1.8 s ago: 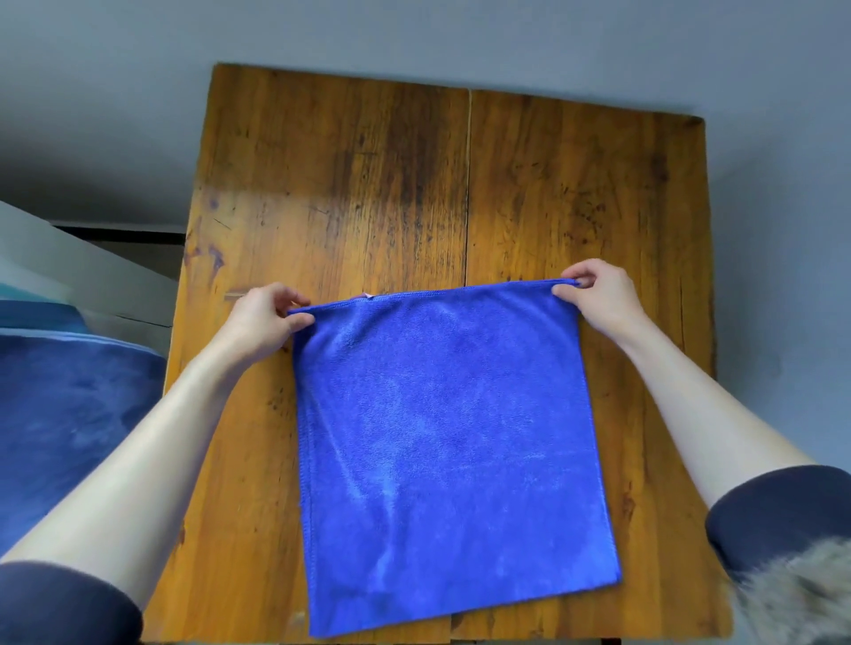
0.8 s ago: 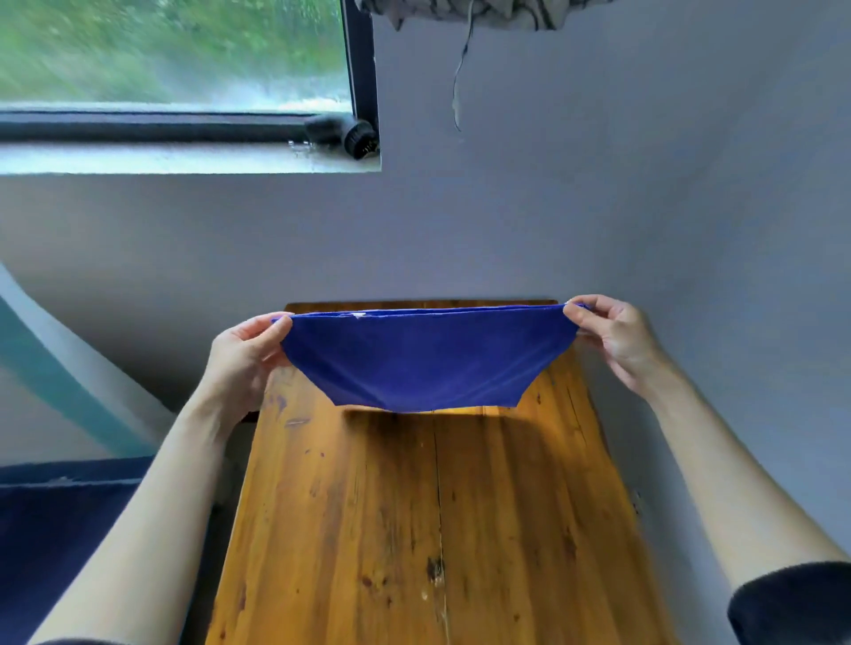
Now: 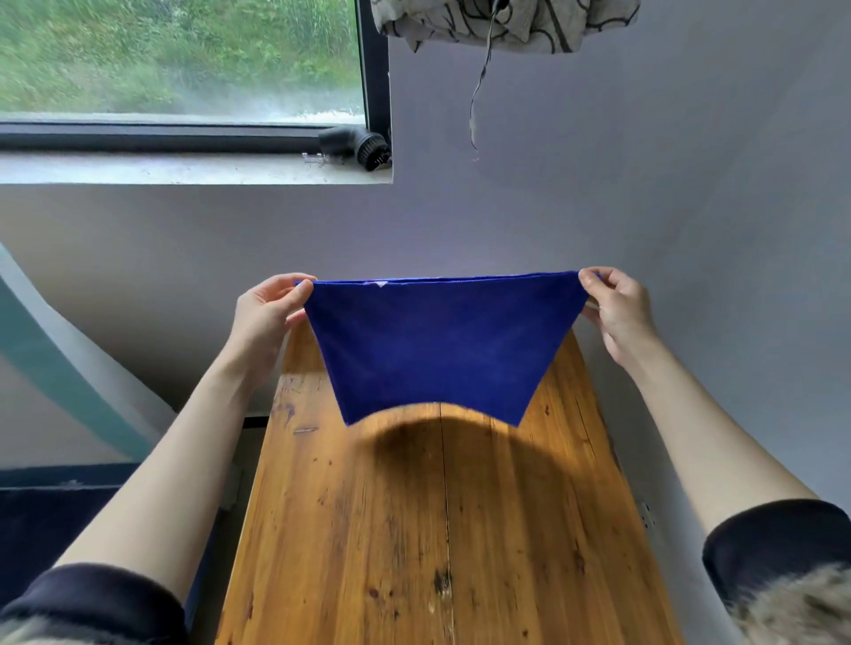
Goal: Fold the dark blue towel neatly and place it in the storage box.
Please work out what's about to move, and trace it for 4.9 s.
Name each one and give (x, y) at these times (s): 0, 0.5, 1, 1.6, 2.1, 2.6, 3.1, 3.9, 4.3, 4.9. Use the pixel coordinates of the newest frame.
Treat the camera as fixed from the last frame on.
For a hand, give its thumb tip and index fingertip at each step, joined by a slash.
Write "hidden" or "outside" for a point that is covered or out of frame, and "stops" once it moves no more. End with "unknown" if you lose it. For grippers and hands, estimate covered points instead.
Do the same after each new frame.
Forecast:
dark blue towel: (441, 343) (443, 449) (450, 518) (447, 495) (445, 490) (445, 490) (445, 490) (445, 490) (432, 476) (419, 467)
left hand: (310, 285)/(317, 283) (337, 457)/(343, 462) (344, 497)/(351, 499) (357, 438)/(362, 439) (351, 435)/(351, 428) (413, 481)/(409, 451) (411, 501)/(405, 468) (353, 490)/(342, 491) (342, 469)/(337, 473) (334, 454)/(337, 453)
right hand: (581, 274)/(578, 276) (561, 436)/(557, 442) (556, 490)/(554, 496) (534, 436)/(531, 437) (539, 432)/(540, 430) (479, 481)/(486, 452) (503, 480)/(512, 454) (425, 500)/(432, 469) (411, 485)/(422, 456) (416, 474)/(427, 447)

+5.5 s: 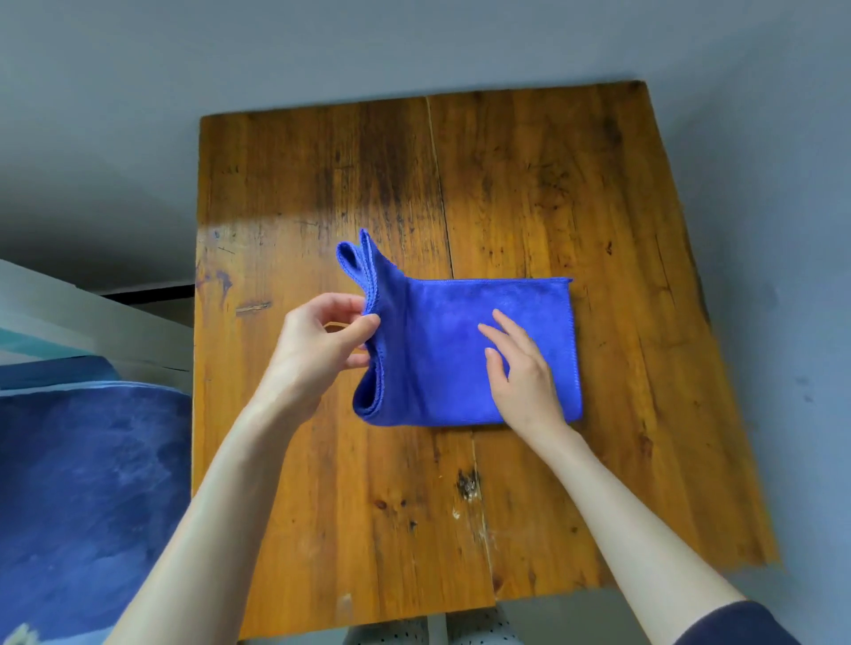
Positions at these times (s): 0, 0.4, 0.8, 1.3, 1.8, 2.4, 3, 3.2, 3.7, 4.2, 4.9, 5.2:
dark blue towel: (459, 350) (510, 346) (503, 346) (509, 343) (510, 348) (510, 348) (510, 348) (507, 348) (503, 356) (511, 380) (386, 507) outside
left hand: (374, 314)/(375, 306) (530, 327)/(529, 321) (561, 336)/(558, 329) (499, 364)/(493, 328) (489, 346)/(495, 316) (508, 329)/(500, 289) (493, 360)/(489, 328) (455, 351)/(448, 320) (452, 344)/(434, 336) (451, 370)/(443, 364) (308, 518)/(291, 512) outside
right hand: (491, 348)/(481, 322) (592, 383)/(571, 375) (589, 381)/(570, 383) (572, 362)/(571, 368) (553, 343)/(552, 309) (541, 316)/(542, 281) (558, 350)/(559, 321) (568, 343)/(576, 329) (553, 352)/(554, 362) (567, 372)/(560, 374) (446, 454)/(445, 432) (244, 624)/(238, 605)

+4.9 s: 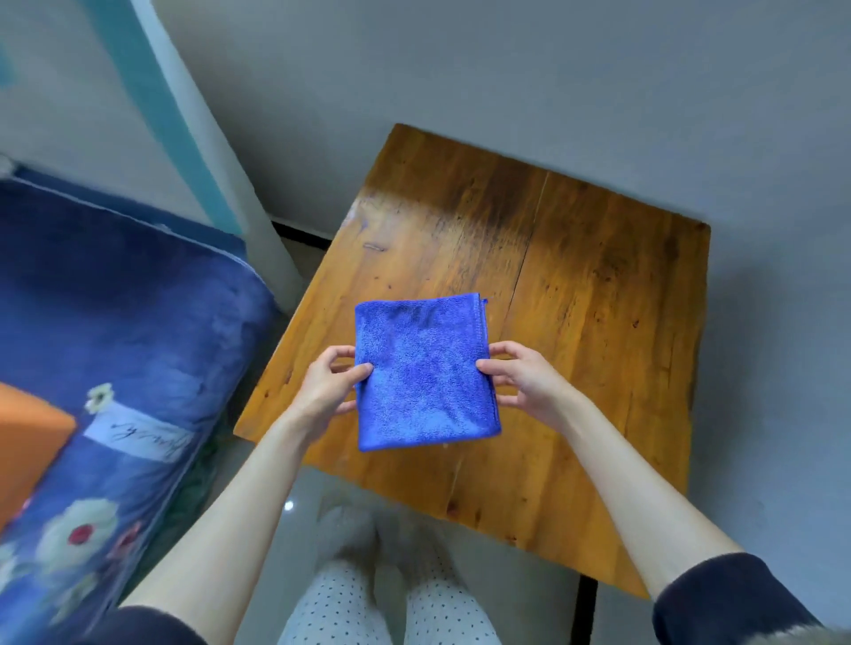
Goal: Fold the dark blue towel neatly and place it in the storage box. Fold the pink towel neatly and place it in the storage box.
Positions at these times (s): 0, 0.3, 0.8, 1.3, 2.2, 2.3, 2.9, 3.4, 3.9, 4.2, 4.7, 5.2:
dark blue towel: (425, 372) (263, 414) outside outside outside outside outside outside outside outside hidden hidden
left hand: (372, 362)/(366, 353) (213, 421)/(206, 411) outside outside outside outside outside outside outside outside outside unknown
right hand: (473, 365)/(477, 354) (323, 386)/(325, 374) outside outside outside outside outside outside outside outside outside unknown

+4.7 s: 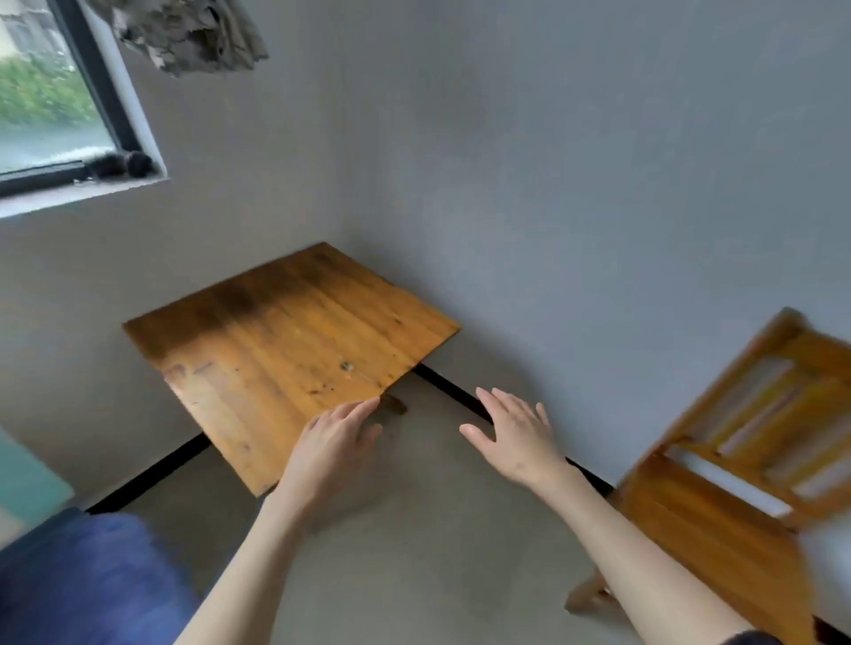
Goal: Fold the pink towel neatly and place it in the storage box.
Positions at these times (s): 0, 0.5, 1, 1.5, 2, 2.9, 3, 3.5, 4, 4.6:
left hand: (380, 419)/(381, 388) (829, 527)/(828, 494) outside outside outside outside outside outside outside outside
right hand: (463, 419)/(478, 382) outside outside outside outside outside outside outside outside outside

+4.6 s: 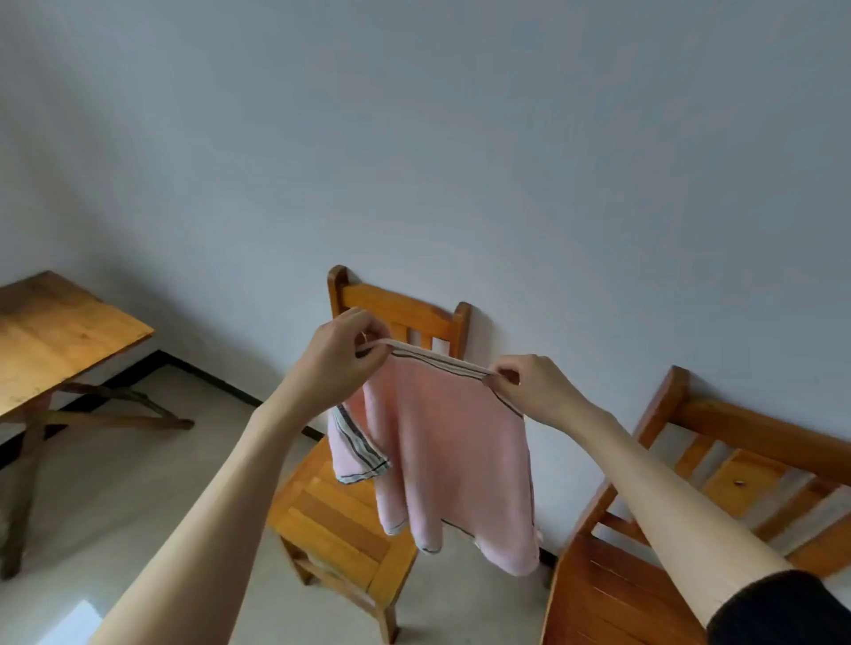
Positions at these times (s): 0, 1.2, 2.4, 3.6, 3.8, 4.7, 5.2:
pink towel with striped edges: (441, 450) outside outside outside outside outside outside
left hand: (385, 342)/(390, 343) outside outside outside outside outside outside
right hand: (483, 374)/(493, 394) (43, 301)/(44, 304) (6, 278)/(8, 282) outside outside outside outside

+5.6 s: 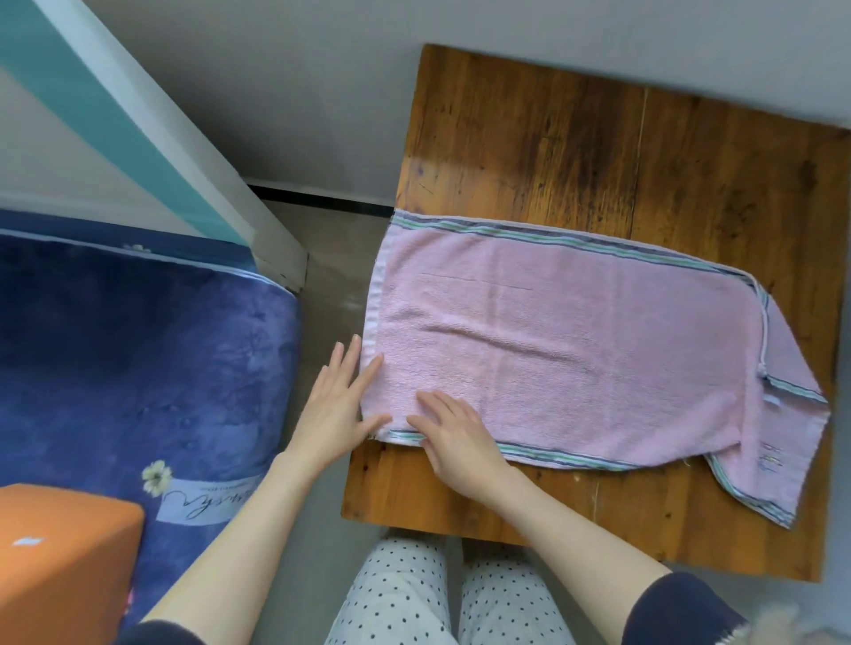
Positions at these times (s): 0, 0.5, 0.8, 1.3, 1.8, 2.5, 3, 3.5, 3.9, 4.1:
pink towel with striped edges: (585, 348) (585, 348) (585, 348) (585, 348) (627, 367) (671, 370) (687, 373) (712, 378) (699, 377) (689, 372)
left hand: (389, 412)/(376, 347) (409, 432)/(380, 363) (429, 425)/(438, 362) (657, 412)/(678, 366) (735, 408)/(729, 363) (773, 430)/(770, 367) (700, 480)/(734, 410) (791, 439)/(780, 435) (819, 444)/(775, 425) (823, 445)/(796, 417)
right hand: (425, 430)/(408, 406) (471, 436)/(462, 395) (550, 436)/(547, 394) (797, 422)/(796, 405) outside/(849, 357) (770, 460)/(791, 422) (820, 461)/(832, 442) (833, 453)/(825, 451) outside outside

